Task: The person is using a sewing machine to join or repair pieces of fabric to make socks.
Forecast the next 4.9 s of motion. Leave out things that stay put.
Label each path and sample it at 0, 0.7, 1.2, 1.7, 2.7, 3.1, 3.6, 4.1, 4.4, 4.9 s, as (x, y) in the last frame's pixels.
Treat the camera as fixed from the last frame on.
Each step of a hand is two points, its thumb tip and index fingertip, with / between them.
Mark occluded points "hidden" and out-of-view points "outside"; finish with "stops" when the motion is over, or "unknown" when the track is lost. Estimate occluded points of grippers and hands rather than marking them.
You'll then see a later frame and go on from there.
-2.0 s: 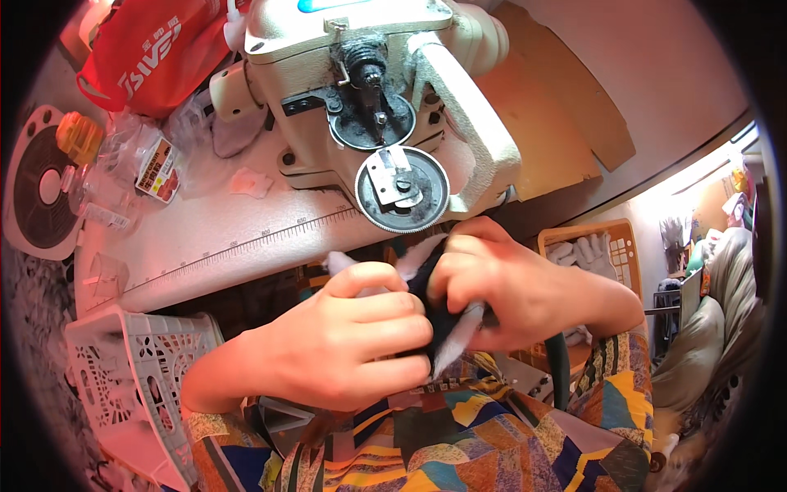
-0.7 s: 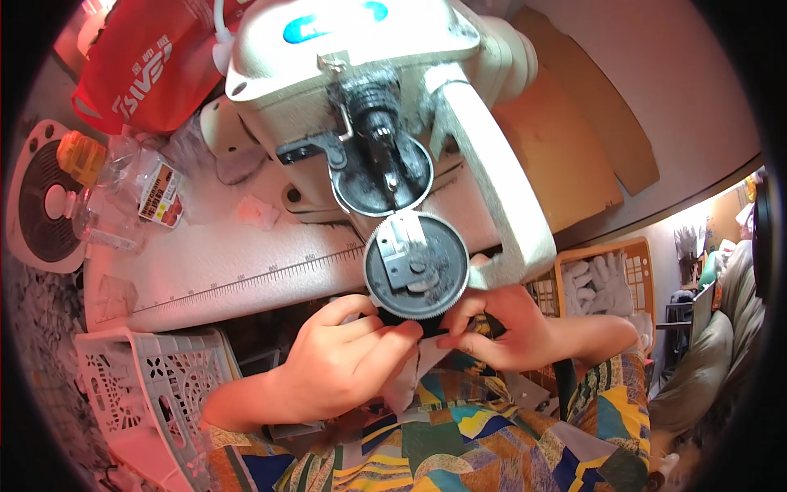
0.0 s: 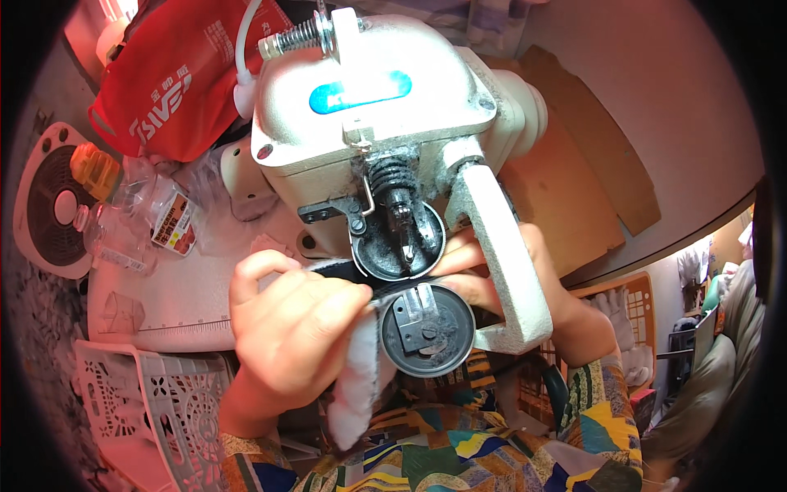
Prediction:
white glove with black cuff: (366, 338) (391, 343) (390, 337) (384, 332) (385, 334) (386, 334) (392, 367) (384, 344) (384, 343) (395, 358)
left hand: (360, 303)/(361, 288) (373, 306)/(383, 293) (355, 321)/(360, 300) (346, 313)/(352, 289) (355, 318)/(338, 320) (346, 310)/(338, 316) (366, 336)/(355, 322) (345, 322)/(338, 314) (343, 313)/(325, 319) (362, 322)/(355, 320)
right hand: (437, 293)/(431, 276) (580, 277)/(594, 268) (407, 366)/(409, 344) (423, 360)/(421, 340) (428, 361)/(427, 335) (426, 364)/(428, 341) (433, 354)/(431, 311) (416, 354)/(420, 315) (416, 350)/(427, 304) (440, 342)/(471, 298)

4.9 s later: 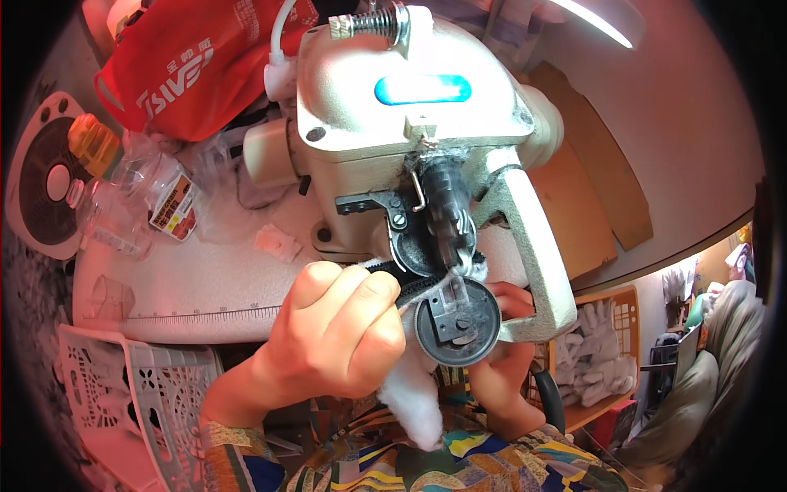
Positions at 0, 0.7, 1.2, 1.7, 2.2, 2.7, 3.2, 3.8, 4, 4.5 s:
white glove with black cuff: (412, 357) (394, 335) (405, 335) (413, 352) (394, 335) (419, 354) (397, 340) (398, 329) (406, 330) (391, 340)
left hand: (384, 319)/(383, 317) (350, 319)/(343, 314) (373, 328)/(367, 317) (393, 338)/(386, 323) (346, 310)/(337, 315) (390, 321)/(390, 308) (366, 335)/(357, 319) (364, 308)/(363, 312) (387, 302)/(390, 309) (365, 312)/(368, 291)
right hand: (450, 342)/(483, 300) (404, 378)/(409, 328) (419, 368)/(441, 312) (417, 378)/(417, 321) (412, 368)/(416, 322) (418, 356)/(443, 290) (392, 375)/(405, 322) (410, 364)/(430, 306) (420, 349)/(445, 292) (412, 372)/(428, 309)

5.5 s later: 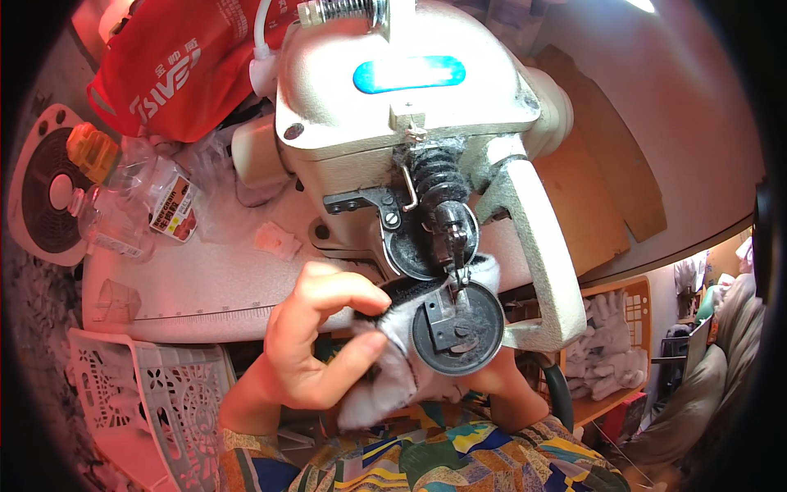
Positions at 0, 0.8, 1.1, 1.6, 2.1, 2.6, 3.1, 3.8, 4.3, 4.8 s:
white glove with black cuff: (396, 351) (402, 355) (399, 359) (403, 375) (420, 394) (432, 416) (432, 421) (403, 399) (435, 376) (457, 375)
left hand: (383, 331)/(377, 298) (391, 314)/(393, 302) (389, 297)/(387, 293) (412, 375)/(395, 326) (419, 387)/(406, 368) (404, 428)/(396, 396) (421, 417)/(421, 386) (387, 399)/(377, 380) (445, 430)/(410, 406) (419, 410)/(408, 382)
right hand: (421, 366)/(422, 302) (492, 305)/(505, 268) (471, 290)/(471, 260) (436, 374)/(442, 360) (450, 461)/(466, 447) (461, 411)/(469, 413) (460, 410)/(464, 405) (453, 400)/(458, 393) (452, 452)/(445, 424) (421, 434)/(449, 438)

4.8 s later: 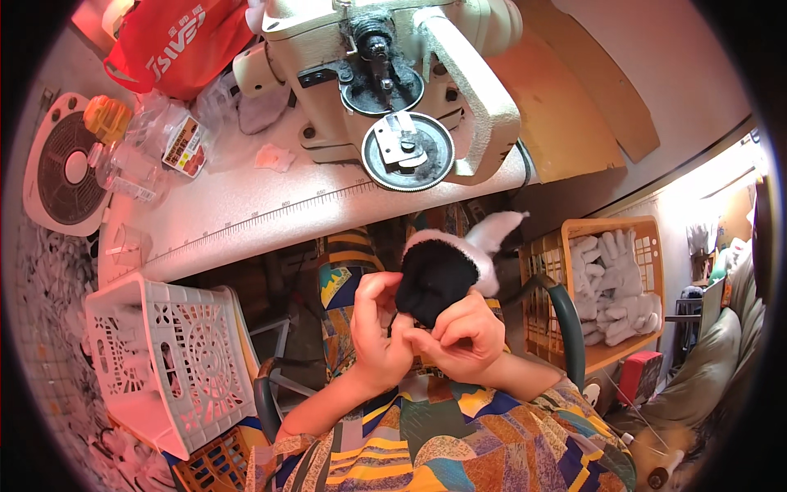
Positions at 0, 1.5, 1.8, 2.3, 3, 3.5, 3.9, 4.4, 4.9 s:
white glove with black cuff: (445, 268) (418, 279) (408, 286) (434, 292) (379, 305) (72, 352) (176, 322) hidden hidden
left hand: (410, 315)/(396, 277) (379, 314)/(371, 303) (424, 330)/(392, 303) (447, 318)/(438, 299) (405, 356)/(405, 346) (76, 364)/(71, 366) (172, 328)/(162, 322) (121, 266)/(122, 254) (286, 287)/(274, 282)
right hand: (410, 336)/(439, 337) (451, 305)/(451, 292) (444, 305)/(452, 290) (465, 299)/(463, 282) (419, 316)/(429, 274) (403, 340)/(393, 314) (452, 325)/(446, 301) (625, 286)/(627, 281) (584, 293)/(582, 283)

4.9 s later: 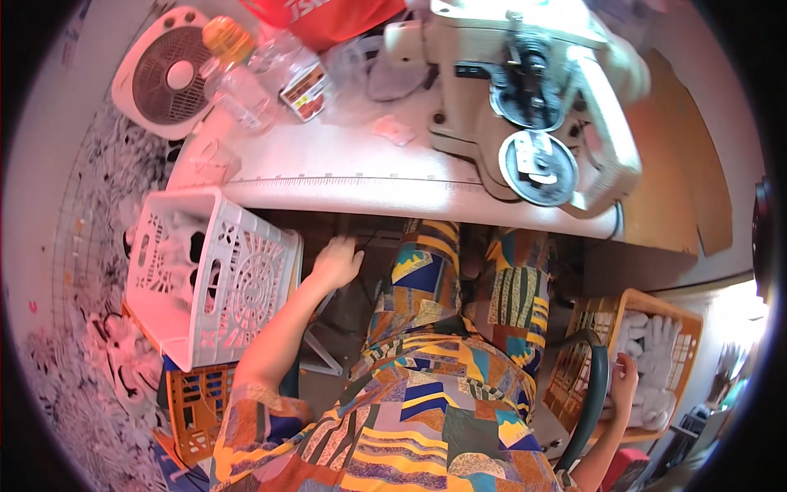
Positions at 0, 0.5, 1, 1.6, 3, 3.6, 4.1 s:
left hand: (359, 255)/(348, 246) (334, 218)/(323, 205) (349, 215)/(339, 210) (377, 250)/(371, 246) (348, 248)/(354, 248) (352, 251)/(358, 247) (372, 276)/(386, 259)
right hand: (620, 365)/(621, 355) (610, 330)/(611, 318) (600, 335)/(605, 321) (599, 333)/(603, 315) (614, 343)/(616, 336) (600, 320)/(600, 302) (543, 354)/(548, 314)

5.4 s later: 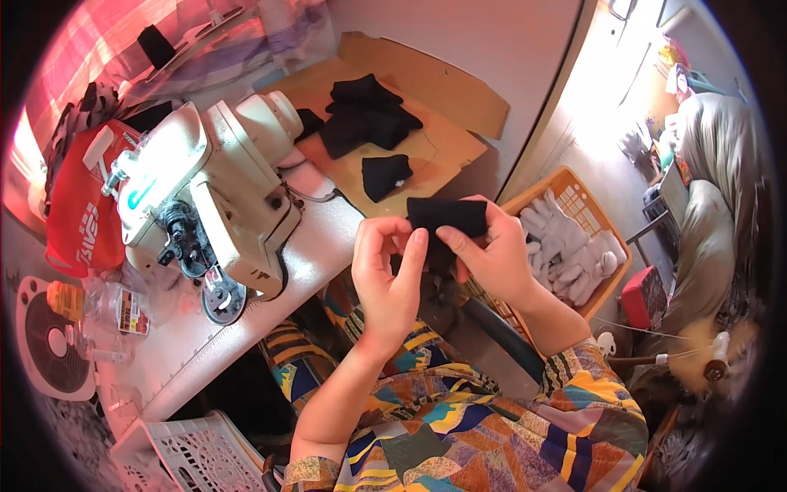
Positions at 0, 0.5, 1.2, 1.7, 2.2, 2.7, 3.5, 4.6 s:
single black fabric cuff: (446, 218) (402, 267) (415, 283) (377, 301) (378, 316) (397, 313) (395, 303) (536, 208)
left hand: (420, 235)/(407, 228) (369, 256)/(367, 251) (383, 327)/(363, 275) (328, 300)/(347, 260) (313, 294)/(328, 262) (360, 316)/(359, 292) (371, 297)/(361, 252) outside
right hand: (440, 231)/(444, 212) (440, 298)/(468, 212) (442, 317)/(433, 286) (405, 350)/(406, 308) (414, 345)/(414, 328) (428, 327)/(433, 310) (420, 333)/(430, 319) (517, 259)/(533, 216)

